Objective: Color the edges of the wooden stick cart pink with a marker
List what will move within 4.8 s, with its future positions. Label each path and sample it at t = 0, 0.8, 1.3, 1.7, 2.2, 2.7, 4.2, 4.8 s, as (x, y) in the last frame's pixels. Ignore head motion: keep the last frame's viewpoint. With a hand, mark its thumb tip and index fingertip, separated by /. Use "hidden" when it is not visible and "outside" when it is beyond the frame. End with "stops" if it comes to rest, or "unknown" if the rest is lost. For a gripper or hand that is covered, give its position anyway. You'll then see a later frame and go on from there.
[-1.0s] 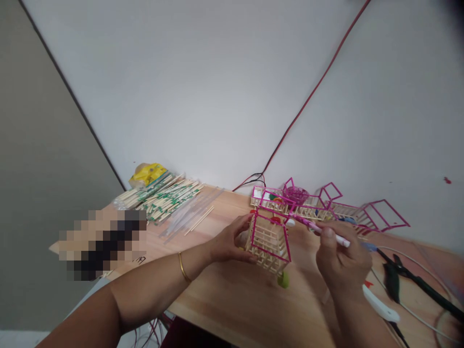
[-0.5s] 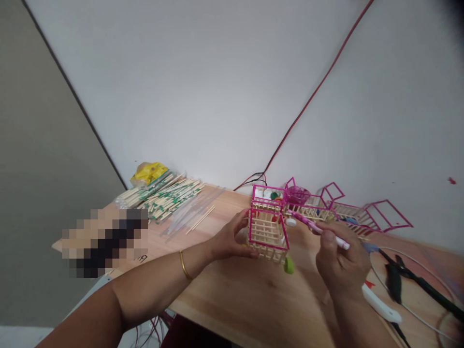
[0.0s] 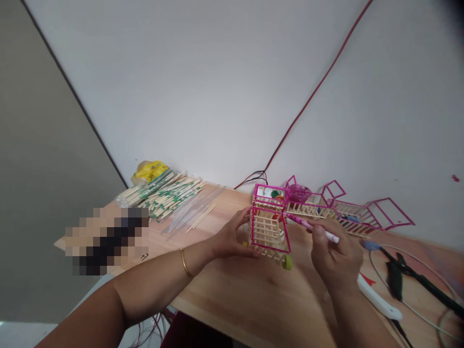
wooden stick cart with pink edges and bottle-cap wheels: (270, 232) (266, 229) (264, 228) (263, 227) (264, 227) (263, 228) (262, 222) (262, 216)
pink and white marker: (314, 228) (312, 229) (310, 241) (303, 243) (299, 245) (307, 232) (290, 245) (316, 230)
right hand: (314, 227)/(308, 223) (313, 228)/(307, 226) (312, 233)/(307, 242) (302, 234)/(300, 245) (300, 236)/(298, 247) (311, 227)/(306, 231) (290, 240)/(285, 244) (322, 233)/(311, 223)

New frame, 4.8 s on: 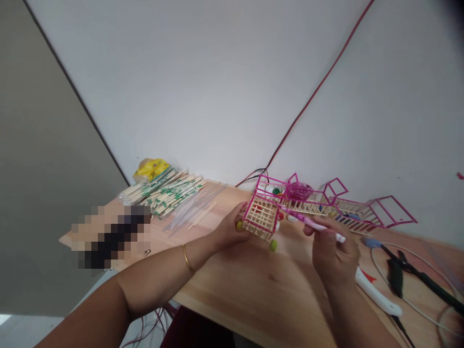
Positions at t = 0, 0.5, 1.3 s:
wooden stick cart with pink edges and bottle-cap wheels: (263, 214) (267, 219) (278, 217)
pink and white marker: (318, 227) (323, 218) (324, 219)
left hand: (257, 236)/(254, 203) (247, 230)/(260, 214) (244, 233)/(257, 204)
right hand: (324, 230)/(313, 221) (305, 222)/(317, 212) (293, 230)/(318, 213)

